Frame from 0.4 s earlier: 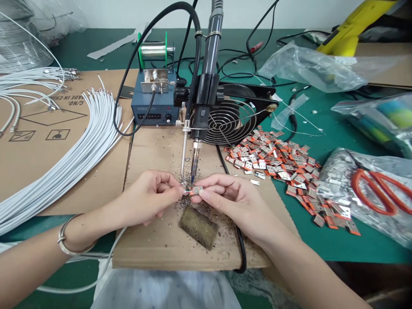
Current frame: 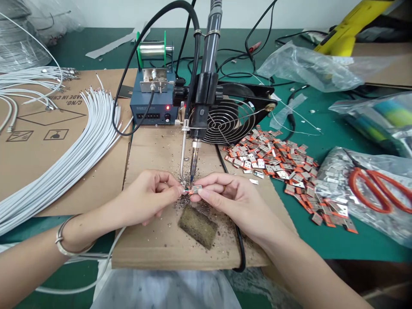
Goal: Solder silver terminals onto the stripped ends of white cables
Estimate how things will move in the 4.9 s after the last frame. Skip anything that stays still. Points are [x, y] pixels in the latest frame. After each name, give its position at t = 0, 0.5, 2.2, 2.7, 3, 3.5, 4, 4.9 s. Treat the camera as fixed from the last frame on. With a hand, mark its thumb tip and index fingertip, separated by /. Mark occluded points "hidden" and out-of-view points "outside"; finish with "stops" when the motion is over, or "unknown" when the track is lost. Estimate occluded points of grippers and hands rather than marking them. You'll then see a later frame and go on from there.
white cable: hidden hidden [19, 169] outside hidden outside outside outside
left hand: [185, 189]/[180, 198] [186, 190]/[179, 200] [13, 181]/[25, 181] outside unknown

